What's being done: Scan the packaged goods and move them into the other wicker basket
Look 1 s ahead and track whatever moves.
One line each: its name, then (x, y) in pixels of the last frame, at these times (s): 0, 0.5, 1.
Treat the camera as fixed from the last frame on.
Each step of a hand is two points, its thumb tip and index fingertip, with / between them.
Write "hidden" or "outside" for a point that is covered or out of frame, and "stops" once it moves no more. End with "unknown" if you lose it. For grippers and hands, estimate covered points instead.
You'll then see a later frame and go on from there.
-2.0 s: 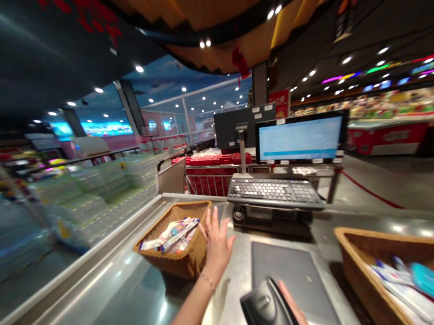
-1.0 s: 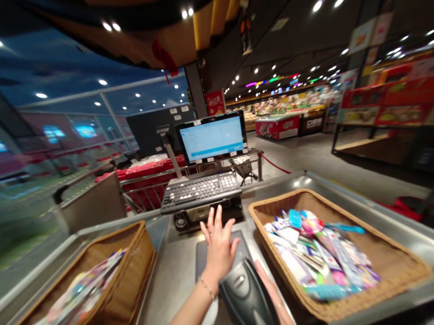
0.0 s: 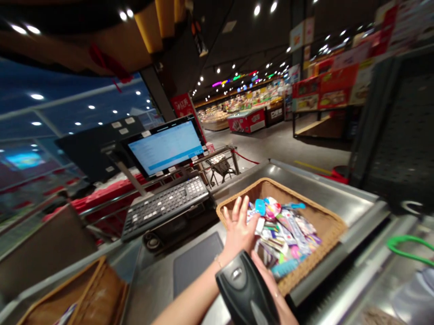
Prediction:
black handheld barcode scanner: (241, 285) (249, 284) (253, 280)
left hand: (255, 227)/(258, 215) (271, 234)/(269, 237) (279, 231)/(274, 220)
right hand: (242, 269)/(234, 258) (256, 277)/(248, 258) (265, 275)/(254, 259)

